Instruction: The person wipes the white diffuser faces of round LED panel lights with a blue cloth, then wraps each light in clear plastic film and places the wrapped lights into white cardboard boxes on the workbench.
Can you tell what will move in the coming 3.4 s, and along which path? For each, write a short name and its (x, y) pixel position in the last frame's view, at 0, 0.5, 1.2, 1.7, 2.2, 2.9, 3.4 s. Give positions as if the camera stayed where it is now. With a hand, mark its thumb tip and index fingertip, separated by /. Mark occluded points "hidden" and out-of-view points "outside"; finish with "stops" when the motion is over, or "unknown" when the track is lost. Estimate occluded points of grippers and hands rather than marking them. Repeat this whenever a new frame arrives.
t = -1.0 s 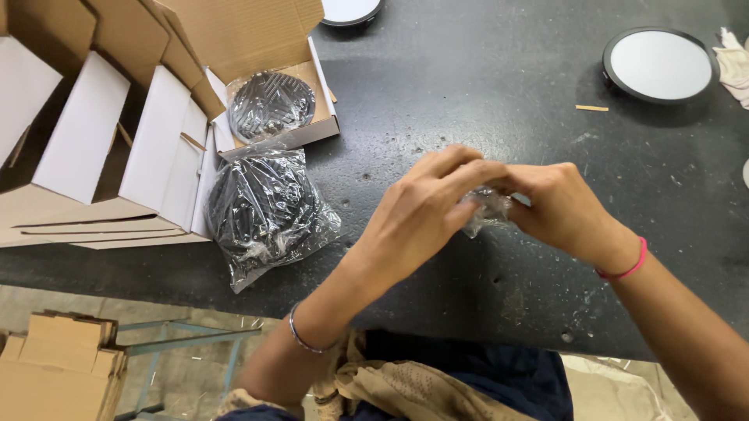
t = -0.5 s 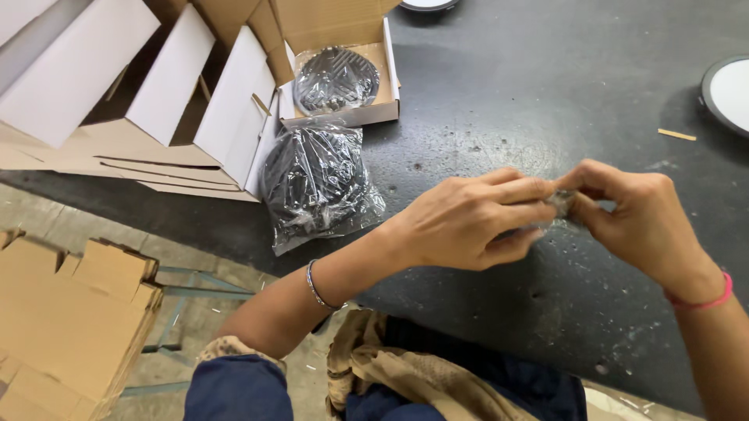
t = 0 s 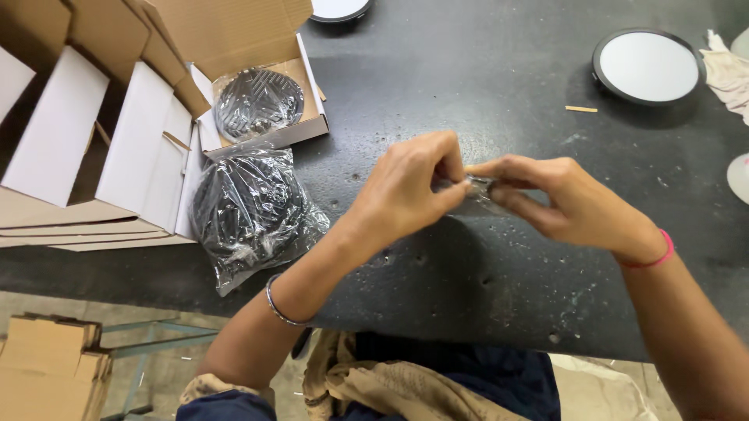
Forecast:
round LED panel light in clear plastic wrap: (475, 193) (443, 152) (373, 179) hidden hidden (365, 176) (365, 176)
empty clear plastic bag: hidden hidden hidden hidden hidden (671, 317) (520, 176)
left hand: (463, 186)/(447, 175) (439, 193)/(431, 135) (385, 231)/(377, 214) (398, 236)/(388, 218) (435, 259)/(441, 243) (608, 274)/(612, 250) (440, 133)/(448, 138)
right hand: (491, 200)/(470, 169) (476, 145)/(490, 126) outside outside outside (712, 307)/(719, 304) (674, 176)/(663, 180)

